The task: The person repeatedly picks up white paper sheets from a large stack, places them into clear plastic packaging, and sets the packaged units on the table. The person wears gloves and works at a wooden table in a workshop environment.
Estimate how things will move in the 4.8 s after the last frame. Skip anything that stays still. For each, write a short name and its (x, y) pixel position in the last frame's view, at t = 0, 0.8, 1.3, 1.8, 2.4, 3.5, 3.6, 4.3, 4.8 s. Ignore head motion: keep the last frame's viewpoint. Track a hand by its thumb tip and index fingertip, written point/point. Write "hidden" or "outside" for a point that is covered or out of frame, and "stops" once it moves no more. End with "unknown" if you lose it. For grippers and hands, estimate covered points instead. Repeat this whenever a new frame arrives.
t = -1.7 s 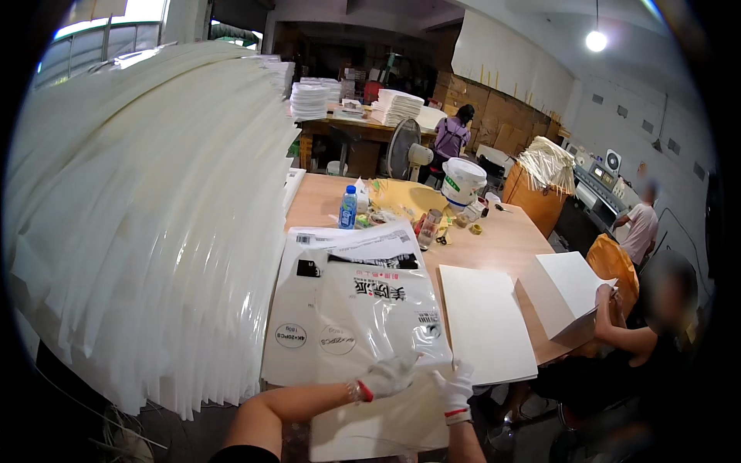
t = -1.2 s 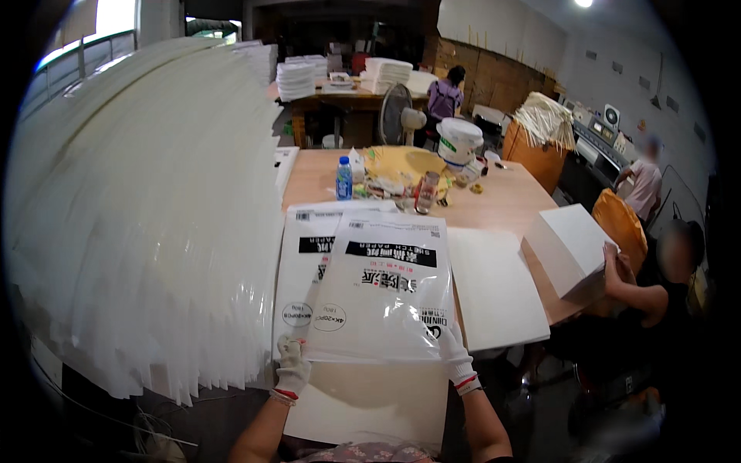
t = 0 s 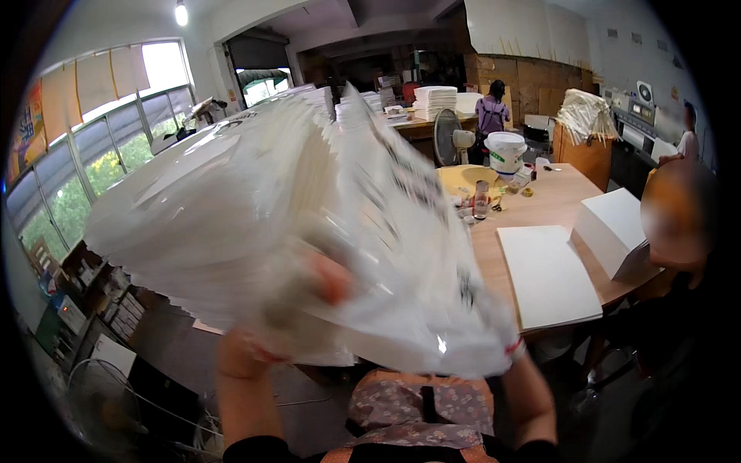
printed clear plastic bag: (397, 222) (397, 222) (397, 222) (397, 222) (424, 253) (423, 244) (429, 243) (433, 313) (438, 301)
white paper sheets: (544, 274) (544, 274) (534, 268) (521, 299) (508, 338) (442, 360) (442, 353) (433, 342) (439, 286)
left hand: (319, 272)/(321, 274) (176, 349)/(169, 341) (349, 402)/(349, 400) (487, 318)/(492, 318) (436, 333)/(433, 325) (431, 348)/(434, 336) (396, 337)/(392, 328) (359, 414)/(362, 410) (416, 352)/(414, 354)
right hand: (472, 295)/(460, 286) (418, 215)/(408, 211) (520, 326)/(529, 305) (513, 338)/(513, 330) (515, 352)/(517, 347) (499, 321)/(510, 313) (498, 319)/(502, 314) (495, 418)/(500, 421) (470, 353)/(459, 345)

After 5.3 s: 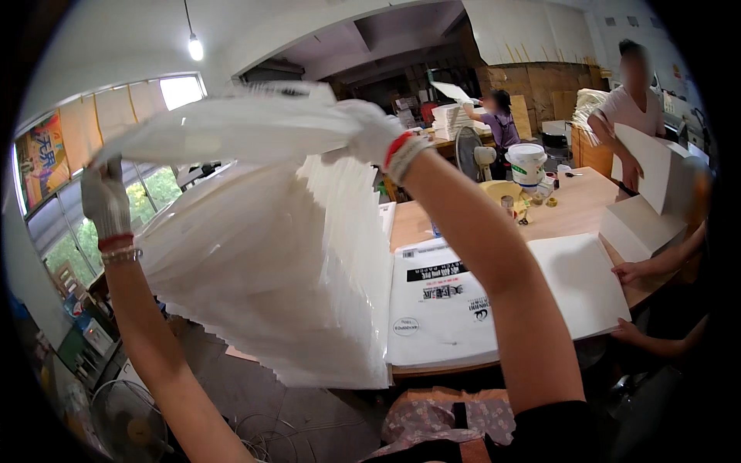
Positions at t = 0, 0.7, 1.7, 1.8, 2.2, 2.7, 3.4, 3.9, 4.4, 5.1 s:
printed clear plastic bag: (440, 299) (440, 299) (440, 299) (440, 299) (446, 295) (439, 288) (471, 291) (470, 358) (473, 341) (229, 128)
white paper sheets: (579, 284) (571, 284) (538, 343) (539, 346) (537, 353) (503, 350) (481, 378) (472, 376) (473, 342) (235, 125)
left hand: (96, 163)/(96, 159) (343, 429)/(347, 430) (508, 348)/(510, 345) (506, 353)/(508, 349) (467, 351)/(460, 346) (457, 301)/(460, 305) (460, 350)/(464, 342) (400, 430)/(403, 429) (451, 350)/(454, 350) (92, 180)/(96, 172)
right hand: (315, 148)/(304, 121) (548, 346)/(552, 310) (569, 363)/(566, 361) (573, 366)/(566, 368) (547, 365)/(549, 359) (525, 392)/(532, 386) (538, 338)/(545, 329) (520, 428)/(538, 405) (530, 386)/(527, 382) (314, 141)/(310, 140)

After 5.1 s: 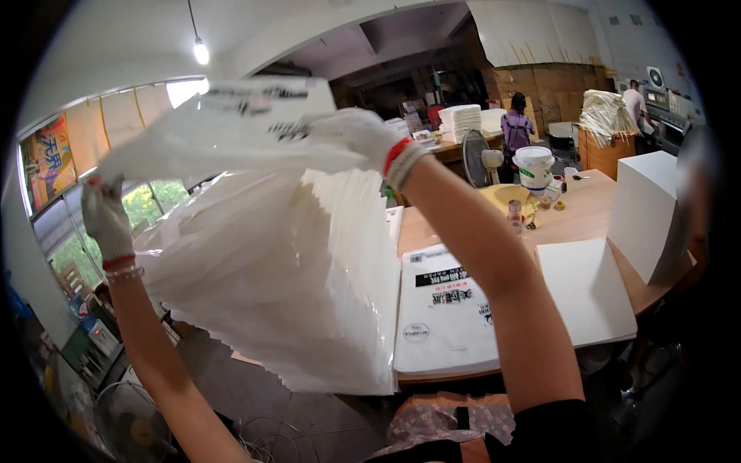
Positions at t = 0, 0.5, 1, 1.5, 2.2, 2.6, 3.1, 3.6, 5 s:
printed clear plastic bag: (446, 307) (446, 307) (446, 307) (446, 307) (462, 300) (454, 305) (492, 290) (483, 323) (229, 162)
white paper sheets: (585, 289) (585, 289) (581, 290) (573, 303) (547, 360) (527, 336) (499, 379) (479, 369) (231, 160)
left hand: (99, 183)/(103, 175) (162, 279)/(161, 275) (397, 426)/(398, 421) (534, 326)/(543, 330) (486, 359)/(480, 351) (474, 322)/(473, 329) (525, 348)/(527, 330) (418, 390)/(419, 382) (109, 190)/(114, 182)
right hand: (323, 144)/(319, 142) (328, 151)/(319, 152) (554, 346)/(565, 325) (567, 336)/(564, 326) (556, 372)/(558, 368) (547, 387)/(550, 382) (550, 341)/(557, 336) (536, 381)/(543, 364) (289, 145)/(296, 138)

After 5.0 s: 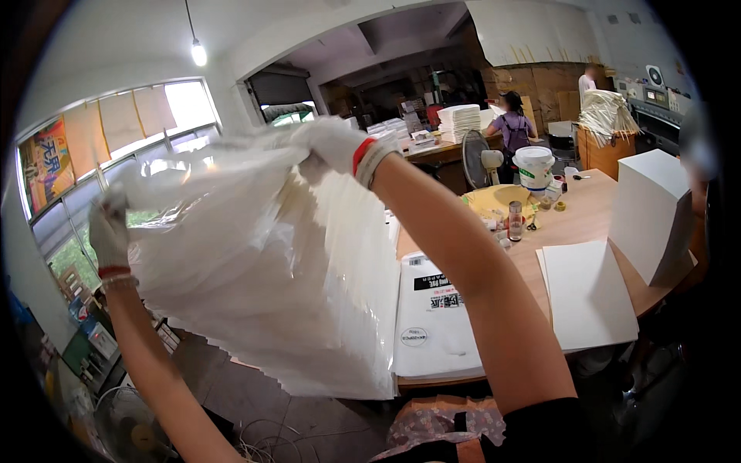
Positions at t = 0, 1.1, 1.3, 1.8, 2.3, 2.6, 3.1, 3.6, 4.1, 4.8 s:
printed clear plastic bag: (438, 313) (438, 313) (438, 313) (438, 313) (445, 304) (455, 294) (475, 295) (475, 325) (477, 352) (294, 130)
white paper sheets: (588, 292) (582, 295) (554, 347) (543, 369) (546, 345) (508, 372) (488, 392) (485, 366) (482, 356) (293, 131)
left hand: (98, 198)/(103, 190) (526, 349)/(532, 353) (525, 353)/(531, 349) (515, 395)/(521, 379) (472, 341)/(471, 345) (487, 276)/(490, 274) (493, 364)/(500, 354) (422, 409)/(425, 399) (424, 408)/(427, 407) (99, 150)/(97, 139)
right hand: (279, 151)/(287, 144) (570, 320)/(569, 315) (551, 377)/(547, 367) (549, 380)/(551, 375) (555, 398)/(559, 393) (532, 406)/(543, 402) (547, 342)/(554, 328) (533, 410)/(547, 384) (558, 410)/(558, 400) (410, 154)/(393, 141)

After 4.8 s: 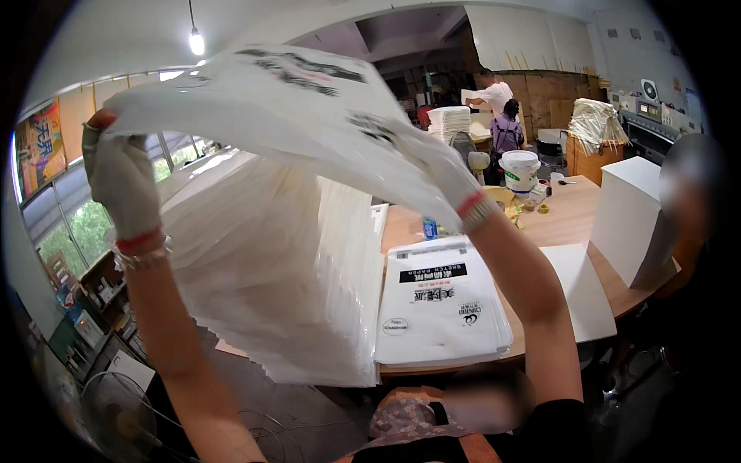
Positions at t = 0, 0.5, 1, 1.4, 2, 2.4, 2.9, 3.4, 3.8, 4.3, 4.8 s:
printed clear plastic bag: (440, 301) (440, 301) (440, 301) (440, 301) (440, 301) (442, 297) (448, 286) (471, 294) (469, 334) (464, 346) (427, 238)
white paper sheets: (581, 289) (581, 289) (564, 291) (561, 298) (538, 352) (555, 334) (497, 360) (475, 374) (465, 350) (464, 347) (426, 238)
left hand: (112, 122)/(111, 112) (124, 277)/(127, 267) (376, 420)/(376, 420) (515, 341)/(521, 343) (508, 393)/(511, 373) (447, 341)/(445, 339) (483, 285)/(482, 279) (461, 348)/(465, 338) (405, 393)/(409, 383) (396, 405)/(401, 403) (337, 269)/(335, 279)
right hand: (403, 142)/(387, 131) (332, 144)/(315, 151) (543, 353)/(551, 341) (545, 342)/(547, 337) (533, 376)/(535, 373) (555, 379)/(558, 370) (523, 393)/(532, 389) (529, 329)/(533, 320) (515, 395)/(524, 376) (533, 417)/(531, 409) (501, 289)/(485, 279)

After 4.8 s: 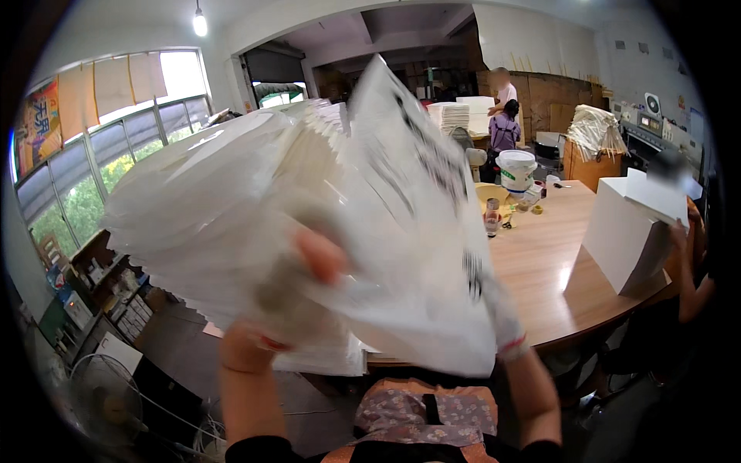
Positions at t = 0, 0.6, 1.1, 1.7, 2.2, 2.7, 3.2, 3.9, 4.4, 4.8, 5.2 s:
printed clear plastic bag: (411, 231) (208, 144) hidden hidden hidden hidden hidden hidden hidden hidden hidden
white paper sheets: (411, 231) (209, 142) hidden hidden hidden hidden hidden hidden hidden hidden hidden
white paper sheets: hidden (633, 185) (633, 185) (633, 185) (546, 226) (551, 242) (548, 248) (538, 239) (534, 217) (514, 276) (499, 299)
left hand: (324, 259)/(321, 268) (102, 188)/(108, 185) (318, 403)/(315, 400) (378, 395)/(379, 394) (412, 394)/(411, 393) (450, 391)/(452, 388) (451, 403)/(452, 401) (444, 413)/(444, 411) (486, 343)/(488, 343) (490, 410)/(497, 382) (427, 332)/(427, 333)
right hand: (484, 286)/(468, 275) (277, 99)/(281, 116) (470, 354)/(467, 349) (520, 353)/(529, 325) (524, 349)/(527, 333) (528, 341)/(533, 328) (529, 341)/(535, 323) (529, 345)/(531, 327) (514, 364)/(510, 359) (510, 368)/(512, 366) (529, 376)/(530, 372)

